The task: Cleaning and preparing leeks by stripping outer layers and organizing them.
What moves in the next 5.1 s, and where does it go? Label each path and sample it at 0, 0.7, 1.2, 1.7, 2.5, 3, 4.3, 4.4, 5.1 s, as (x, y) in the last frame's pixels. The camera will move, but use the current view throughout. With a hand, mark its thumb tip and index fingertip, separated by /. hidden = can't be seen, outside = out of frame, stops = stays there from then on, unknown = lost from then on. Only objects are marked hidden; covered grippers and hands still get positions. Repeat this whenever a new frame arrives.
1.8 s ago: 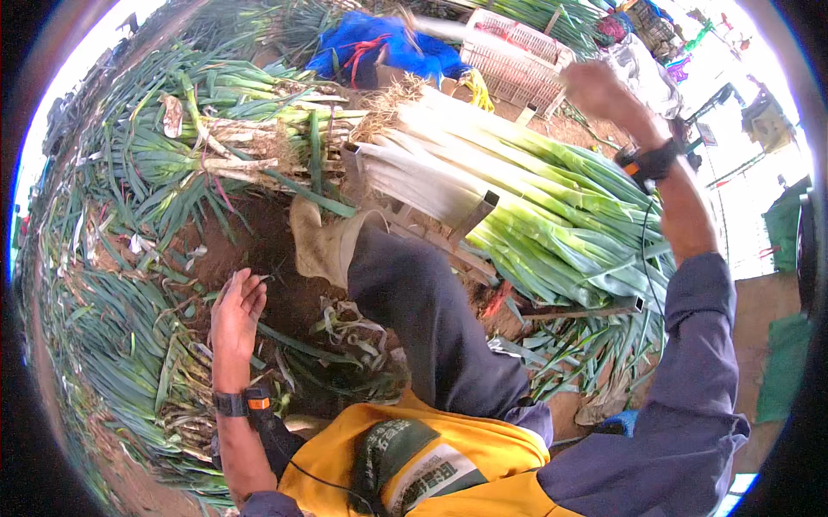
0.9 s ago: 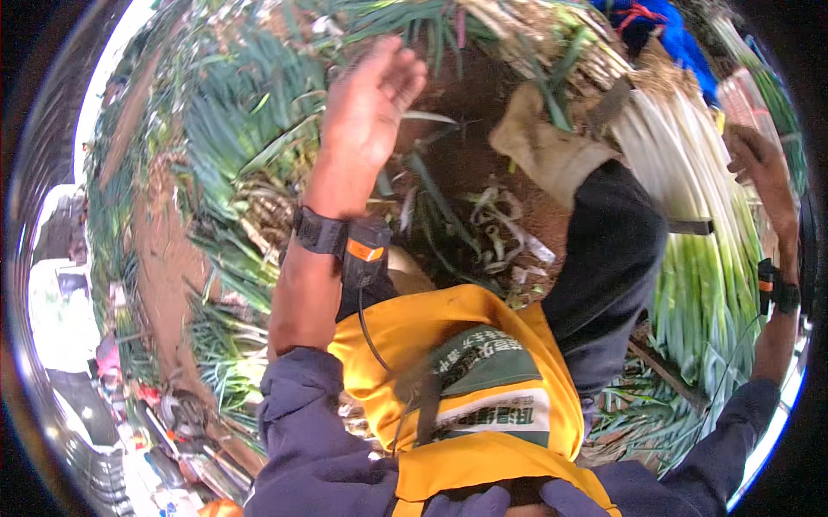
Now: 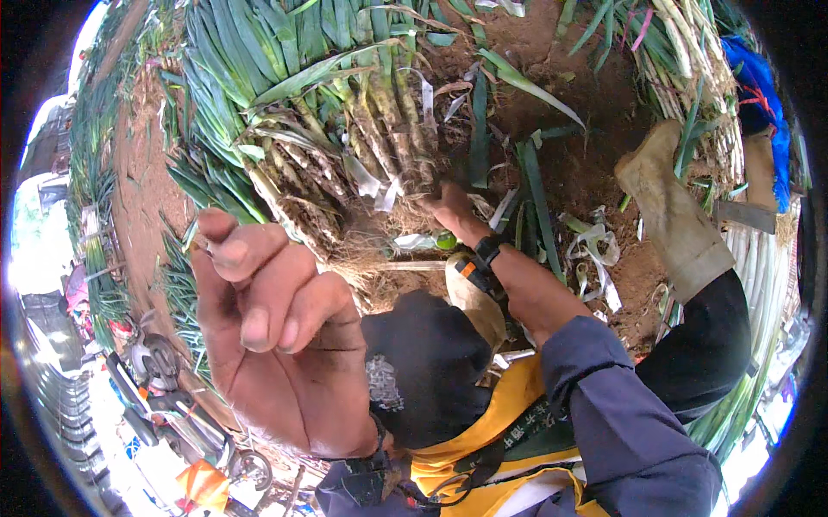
large leek with green leaves: (404, 110) (469, 139) (452, 142) (526, 184) (636, 144) (636, 176) (540, 132) (563, 120) (624, 170)
muddy unpeeled leek: (420, 110) (514, 161) (506, 180) (506, 180) (506, 180) (506, 180) (506, 180) (506, 180) hidden
broad outer leek leaf: hidden hidden hidden hidden (678, 87) (705, 164) (591, 220) (599, 222) hidden
left hand: (212, 266)/(222, 201) (252, 267)/(283, 212) (281, 239)/(322, 180) (402, 153)/(427, 116) (606, 20)/(579, 3) (653, 12)/outside outside (536, 2)/outside (588, 7)/outside
right hand: (420, 197)/(433, 197) (527, 240)/(529, 234) (478, 222)/(490, 204) (554, 274)/(570, 274) (629, 309)/(639, 273) (711, 216)/(679, 224) (595, 282)/(596, 262) (599, 279)/(601, 257) (625, 177)/(617, 146)

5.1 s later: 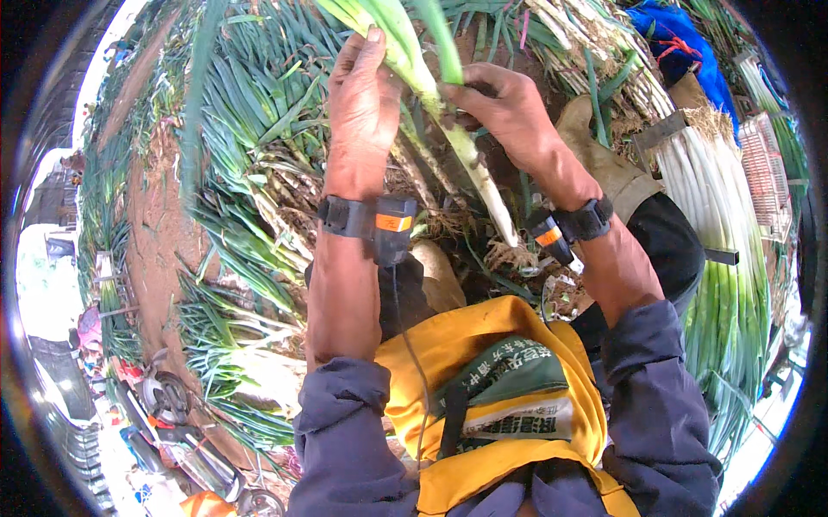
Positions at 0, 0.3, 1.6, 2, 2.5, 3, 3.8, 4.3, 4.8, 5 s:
large leek with green leaves: (424, 88) (421, 92) (454, 64) (445, 61) (436, 72) (413, 61) (357, 55) (378, 74) (403, 68) (396, 67)
outer leek leaf with sheath: (442, 41) (510, 74) hidden hidden hidden hidden hidden hidden hidden hidden
long outer leek leaf: hidden hidden outside outside (535, 10) (574, 115) hidden hidden hidden hidden
left hand: (374, 34)/(382, 21) (377, 30)/(387, 18) (421, 34)/(439, 28) (436, 39)/(427, 28) (419, 36)/(404, 18) (406, 39)/(385, 13) (341, 31)/(323, 11) (329, 37)/(310, 21) (373, 32)/(353, 26) (357, 27)/(332, 23)
right hand: (448, 99)/(448, 90) (509, 129)/(504, 131) (458, 83)/(468, 70) (461, 82)/(468, 79) (492, 100)/(478, 95) (540, 203)/(536, 200) (499, 178)/(493, 174) (500, 163)/(502, 144) (438, 144)/(445, 131) (443, 195)/(438, 185)

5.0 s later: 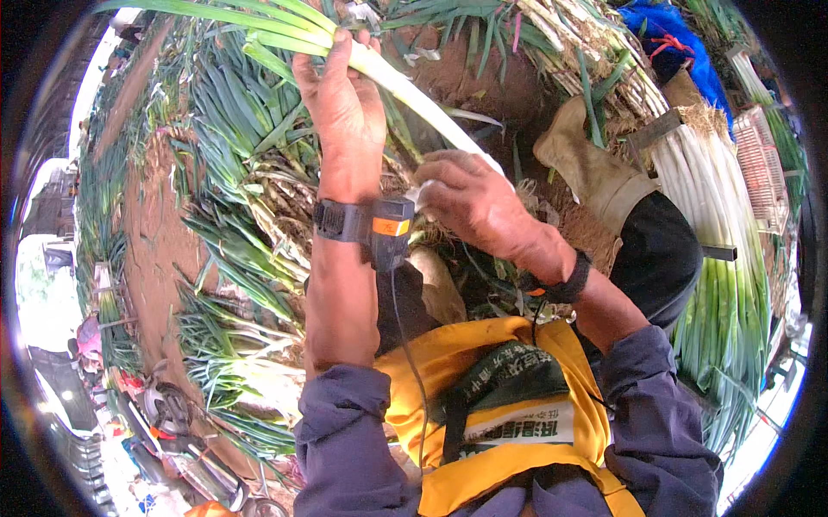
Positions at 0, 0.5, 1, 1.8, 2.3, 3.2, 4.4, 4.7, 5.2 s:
large leek with green leaves: (386, 78) (361, 103) (336, 123) (312, 130) (337, 83) (382, 89) hidden hidden (727, 263)
left hand: (345, 39)/(321, 35) (298, 46)/(286, 41) (258, 108)/(267, 103) (267, 132)/(271, 129) (293, 80)/(296, 69) (316, 51)/(331, 34) (523, 92)/(521, 87) (566, 99)/(567, 97) (685, 165)/(680, 161)
right hand: (436, 204)/(431, 194) (518, 272)/(520, 258) (511, 212)/(499, 198) (681, 284)/(674, 269) (477, 225)/(467, 215) (617, 89)/(583, 85) unknown

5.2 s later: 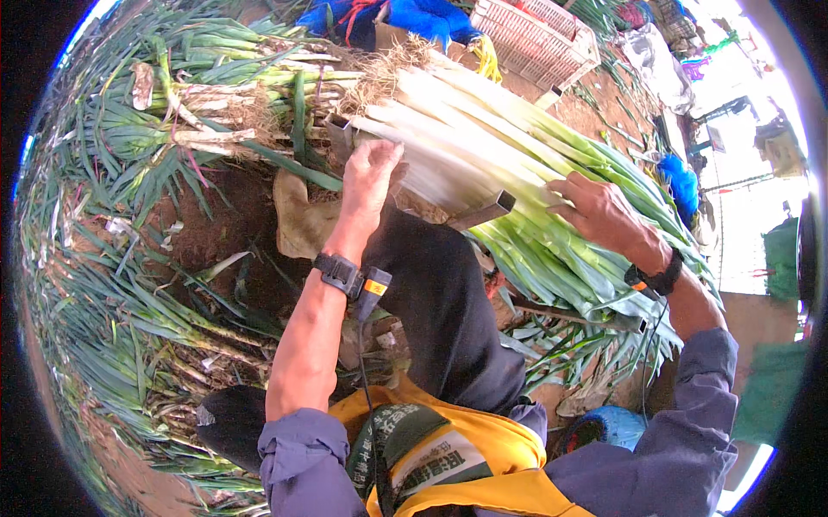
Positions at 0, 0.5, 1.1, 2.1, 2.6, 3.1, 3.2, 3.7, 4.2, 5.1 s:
large leek with green leaves: (530, 187) (520, 186) (476, 184) hidden hidden hidden hidden hidden hidden hidden
leek with green leaves and roots: (183, 320) (183, 320) (183, 320) (209, 323) (162, 322) (183, 318) (164, 315) (180, 311) (142, 332) (141, 306)
left hand: (397, 147)/(395, 144) (412, 133)/(410, 117) (339, 170)/(337, 152) (104, 405)/(104, 389) (106, 383)/(107, 372) (117, 357)/(119, 353) (122, 352)/(126, 348) (109, 341)/(109, 319) (91, 367)/(91, 356) (119, 344)/(116, 320)
right hand: (554, 214)/(554, 193) (555, 213)/(550, 199) (592, 197)/(580, 172) (263, 344)/(270, 327) (244, 365)/(237, 341) (230, 353)/(240, 328) (227, 348)/(239, 328) (250, 361)/(243, 339) (225, 332)/(229, 334) (170, 342)/(152, 324)

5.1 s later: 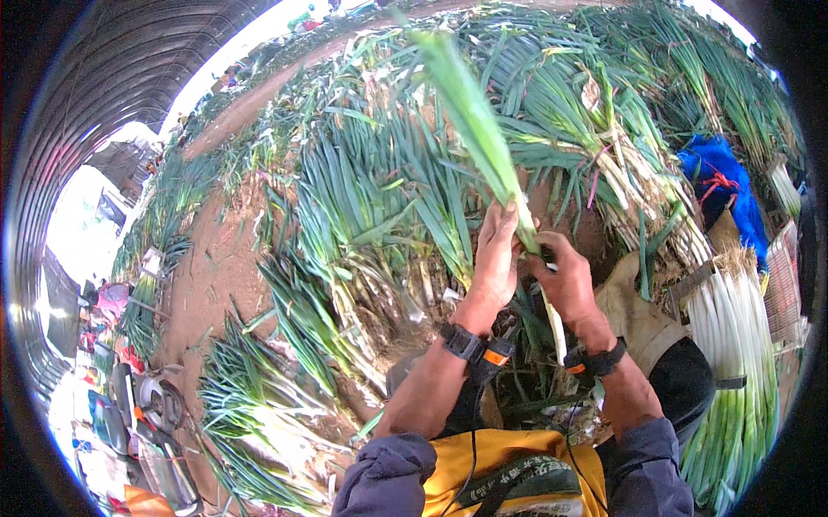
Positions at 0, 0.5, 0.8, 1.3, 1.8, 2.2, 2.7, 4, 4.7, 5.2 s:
leek with green leaves and roots: (520, 213) (540, 233) (526, 240) (492, 220) (439, 218) (424, 221) (423, 222) (507, 242) (500, 247) (427, 222)
outer leek leaf with white sheath: hidden hidden hidden (583, 248) (547, 360) hidden hidden hidden hidden hidden
narrow outer leek leaf: hidden hidden hidden hidden hidden hidden hidden (493, 180) (568, 239) (538, 340)
left hand: (512, 210)/(512, 196) (521, 214)/(536, 208) (514, 205)/(523, 197) (485, 188)/(472, 160) (412, 178)/(410, 161) (367, 186)/(376, 179) (370, 176)/(391, 175) (502, 199)/(485, 181) (490, 187)/(474, 164) (410, 183)/(375, 168)
right hand: (532, 260)/(540, 236) (539, 257)/(547, 246) (522, 255)/(536, 242) (568, 289)/(566, 282) (561, 338)/(565, 320) (537, 346)/(555, 318) (546, 342)/(543, 333) (520, 260)/(523, 239) (550, 291)/(553, 295) (547, 385)/(549, 378)

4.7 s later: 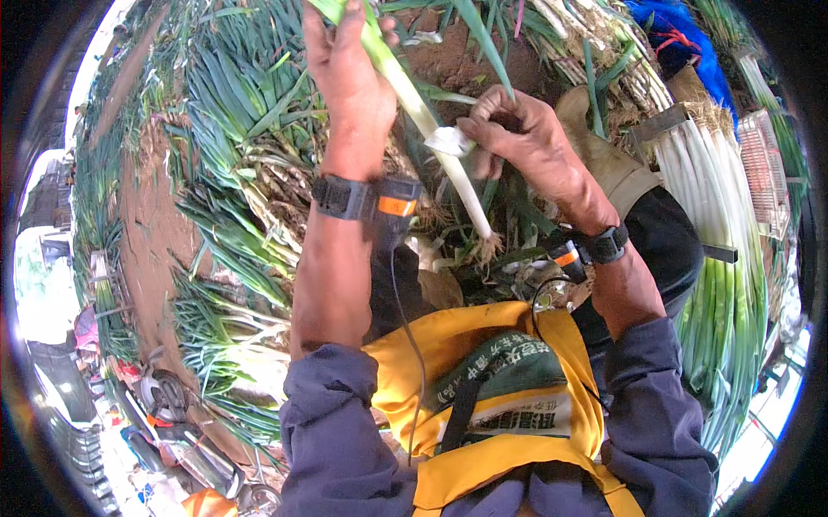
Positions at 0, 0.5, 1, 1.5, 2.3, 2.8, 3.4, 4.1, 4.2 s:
leek with green leaves and roots: (401, 84) (309, 85) (341, 73) (344, 73) (356, 73) (348, 83) (325, 90) (342, 81) (343, 83)
narrow outer leek leaf: (492, 58) (482, 189) hidden hidden hidden hidden hidden hidden hidden
left hand: (358, 8)/outside (256, 43)/(217, 47) (276, 34)/(252, 36) (275, 30)/(285, 30) (285, 19)/(290, 22) (282, 19)/(281, 23) (252, 28)/(255, 32) (263, 33)/(267, 32) (266, 32)/(267, 33)
right hand: (475, 123)/(482, 129) (503, 241)/(505, 233) (443, 156)/(446, 136) (441, 154)/(447, 141) (441, 150)/(444, 138) (442, 176)/(451, 163) (583, 167)/(581, 157) (452, 168)/(457, 156) (452, 175)/(454, 160)

